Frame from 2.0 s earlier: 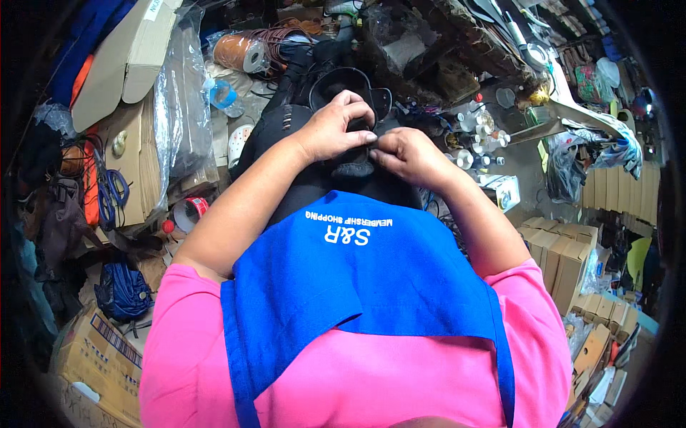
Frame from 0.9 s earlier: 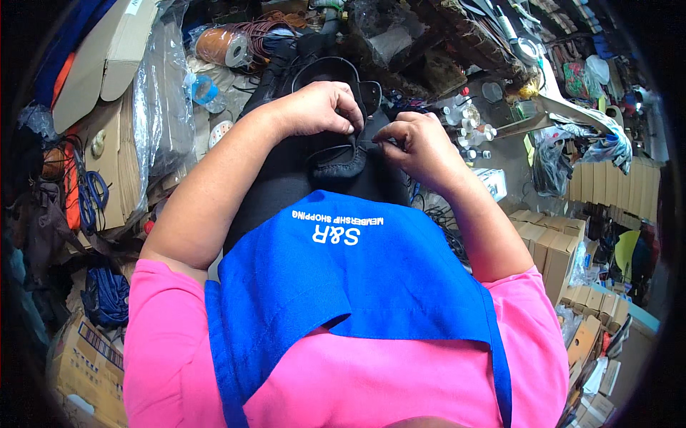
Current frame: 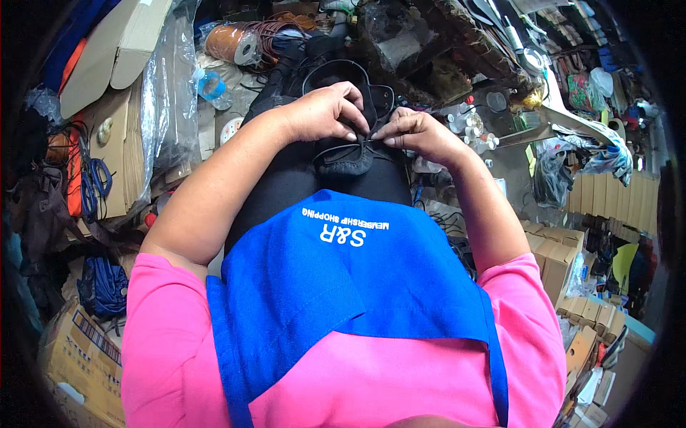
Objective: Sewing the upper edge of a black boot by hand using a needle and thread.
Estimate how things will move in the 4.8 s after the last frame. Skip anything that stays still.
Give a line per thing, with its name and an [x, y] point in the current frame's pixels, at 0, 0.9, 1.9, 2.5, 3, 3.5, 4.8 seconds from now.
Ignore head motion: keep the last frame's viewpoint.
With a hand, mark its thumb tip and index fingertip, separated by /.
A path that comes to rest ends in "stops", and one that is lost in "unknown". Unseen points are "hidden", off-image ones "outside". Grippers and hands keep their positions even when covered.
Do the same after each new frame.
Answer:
left hand: [347, 142]/[365, 133] [343, 143]/[347, 128] [324, 143]/[340, 137] [337, 143]/[345, 137] [346, 149]/[343, 138] [329, 142]/[330, 137] [339, 144]/[344, 141]
right hand: [388, 147]/[375, 138] [380, 150]/[372, 140] [393, 146]/[370, 137] [380, 151]/[366, 140] [372, 150]/[366, 140] [380, 140]/[386, 138] [386, 143]/[379, 136]

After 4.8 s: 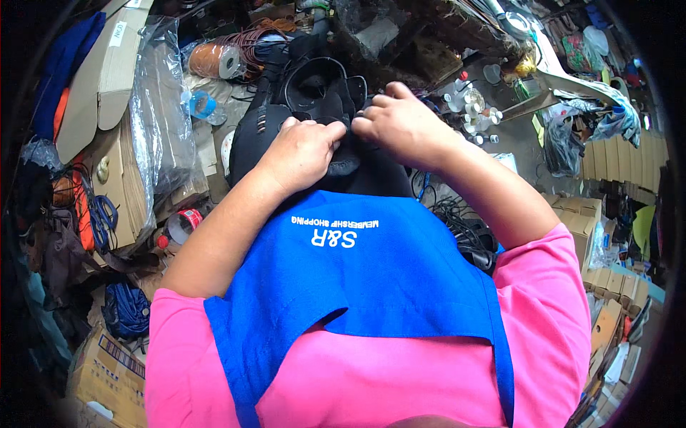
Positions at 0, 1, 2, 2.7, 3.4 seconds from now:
sewing needle with thread: hidden [482, 110] [354, 136] [350, 136] [365, 142]
left hand: [329, 144]/[334, 140] [151, 159]/[155, 159] [340, 139]/[346, 129] [336, 129]/[339, 101] [240, 86]/[239, 121]
right hand: [376, 136]/[369, 130] [474, 105]/[469, 105] [370, 140]/[362, 131] [366, 141]/[360, 138] [397, 158]/[416, 159]

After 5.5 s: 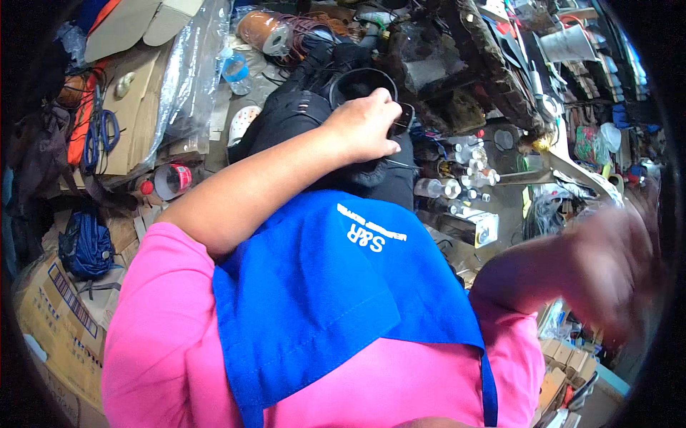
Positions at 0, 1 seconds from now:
left hand: [393, 146]/[390, 121] [377, 144]/[382, 133]
right hand: [526, 160]/[531, 128] [408, 171]/[404, 159]

